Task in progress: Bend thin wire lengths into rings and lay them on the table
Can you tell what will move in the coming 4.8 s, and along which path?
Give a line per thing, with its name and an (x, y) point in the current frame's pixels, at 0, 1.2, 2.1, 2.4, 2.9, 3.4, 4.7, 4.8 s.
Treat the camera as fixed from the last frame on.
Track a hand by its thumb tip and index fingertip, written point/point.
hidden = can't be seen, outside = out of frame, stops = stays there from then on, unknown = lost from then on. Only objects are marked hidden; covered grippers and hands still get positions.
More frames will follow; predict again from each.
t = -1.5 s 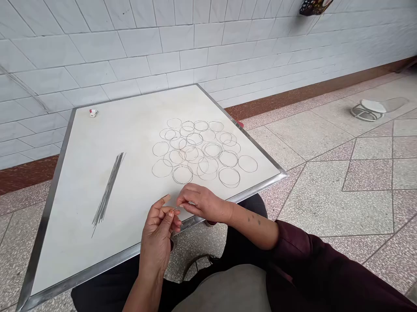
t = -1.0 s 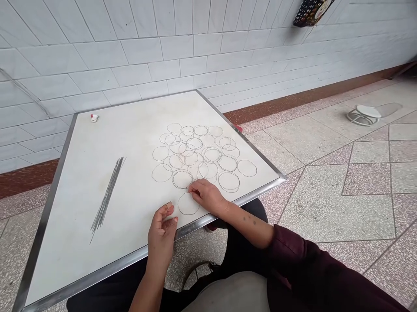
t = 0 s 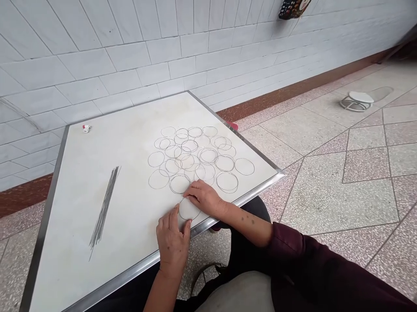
thin wire ring: (190, 208) (185, 201) (185, 202) (182, 198) (180, 195) stops
thin wire length: hidden hidden hidden hidden hidden hidden (84, 253) (93, 255)
left hand: (189, 219)/(180, 206) (167, 219)/(162, 209) (152, 230)/(150, 220) (152, 231)/(152, 222) (153, 233)/(155, 223) (94, 245)/(84, 234) (87, 268)/(83, 250) (95, 268)/(91, 247)
right hand: (189, 196)/(184, 197) (198, 195)/(194, 193) (189, 210)/(188, 212) (191, 203)/(189, 209) (187, 214)/(182, 217) (188, 220)/(181, 223) stops

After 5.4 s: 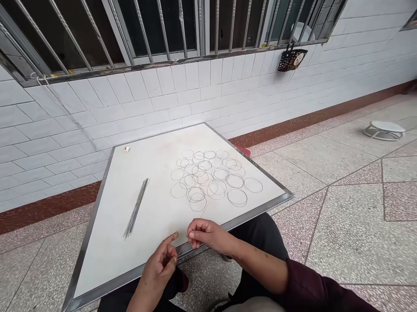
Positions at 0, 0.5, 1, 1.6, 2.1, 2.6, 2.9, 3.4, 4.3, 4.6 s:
thin wire length: (180, 244) (186, 234) (184, 240) (184, 240) (182, 244) (185, 245) (188, 244) (193, 258) (210, 265) (211, 267)
left hand: (175, 252)/(175, 234) (179, 236)/(183, 225) (164, 237)/(170, 233) (169, 238)/(171, 232) (160, 239)/(164, 232) (167, 239)/(171, 234) (171, 240)/(175, 235) (177, 246)/(188, 249) (199, 251)/(202, 259) (202, 252)/(205, 262)
right hand: (188, 234)/(189, 235) (186, 232)/(187, 235) (191, 229)/(189, 233) (194, 230)/(192, 234) (195, 231)/(191, 236) (203, 225)/(196, 219) (206, 225)/(193, 217) (205, 238)/(193, 219) (210, 257)/(189, 242) (213, 261)/(190, 247)

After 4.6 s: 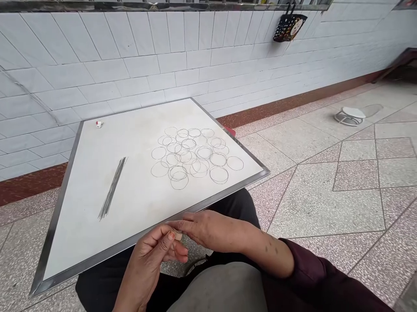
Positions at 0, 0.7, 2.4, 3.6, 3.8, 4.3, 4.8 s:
thin wire length: (186, 244) (186, 242) (186, 242) (195, 238) (194, 237) (193, 242) (190, 234)
left hand: (176, 232)/(179, 240) (173, 228)/(179, 238) (174, 231)/(179, 229) (183, 230)/(181, 217) (183, 231)/(179, 214) (183, 234)/(178, 213) (181, 228)/(175, 211)
right hand: (189, 237)/(165, 227) (190, 234)/(164, 227) (184, 233)/(173, 229) (183, 228)/(177, 228) (184, 228)/(178, 230) (186, 229)/(177, 231) (182, 224)/(176, 222)

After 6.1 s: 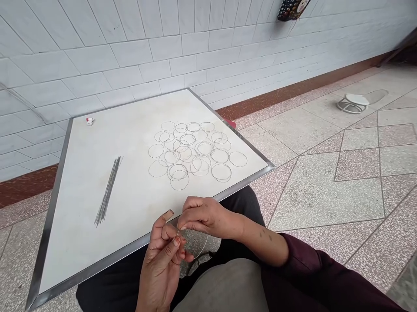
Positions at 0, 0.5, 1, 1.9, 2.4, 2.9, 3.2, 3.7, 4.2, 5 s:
thin wire length: (192, 240) (188, 241) (183, 240) (173, 234) (172, 230) (168, 236) (169, 235) (169, 229) (170, 223) (170, 219)
left hand: (182, 235)/(170, 214) (174, 239)/(162, 217) (171, 240)/(156, 219) (161, 237)/(145, 223) (160, 236)/(146, 223) (155, 239)/(140, 226) (157, 237)/(142, 225) (156, 234)/(143, 223) (158, 233)/(147, 224) (161, 236)/(152, 226)
right hand: (182, 230)/(179, 229) (180, 225)/(176, 219) (181, 219)/(178, 217) (182, 216)/(179, 208) (183, 215)/(180, 206) (183, 231)/(177, 232) (184, 218)/(177, 227) (183, 243)/(173, 230) (174, 246)/(172, 241) (178, 244)/(182, 240)

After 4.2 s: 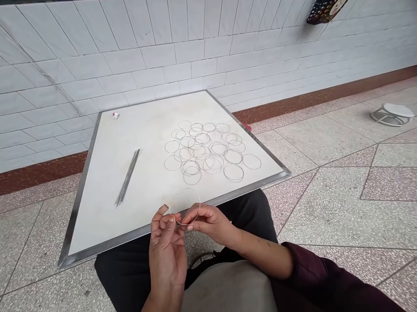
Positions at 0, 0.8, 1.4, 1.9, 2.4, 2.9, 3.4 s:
thin wire length: (184, 208) (185, 204) (186, 205) (186, 208) (185, 210) (193, 212) (198, 213)
left hand: (173, 215)/(163, 207) (176, 218)/(168, 208) (176, 217)/(167, 210) (175, 215)/(166, 209) (175, 216)/(165, 209) (182, 218)/(173, 207) (187, 220)/(179, 206)
right hand: (186, 229)/(185, 224) (192, 226)/(194, 225) (193, 221)/(194, 223) (194, 218)/(194, 219) (197, 211)/(193, 202) (186, 245)/(194, 192) (193, 246)/(198, 196)

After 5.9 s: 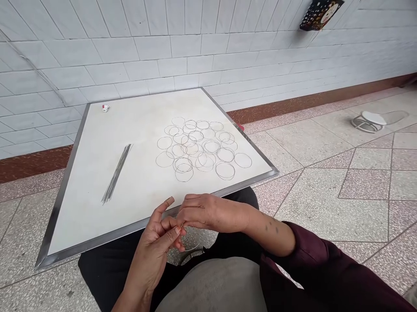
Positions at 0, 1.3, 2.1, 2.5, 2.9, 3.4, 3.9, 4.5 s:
thin wire length: (194, 232) (186, 154) (183, 156) (184, 154) (183, 152) (184, 156) stops
left hand: (182, 222)/(173, 198) (178, 150)/(175, 141) (175, 149)/(173, 141) (176, 149)/(173, 141) (175, 148)/(172, 141) (177, 150)/(175, 143) stops
right hand: (184, 227)/(178, 230) (183, 150)/(180, 150) (181, 146)/(179, 148) (183, 144)/(181, 146) (183, 142)/(182, 143) (179, 151)/(176, 154) stops

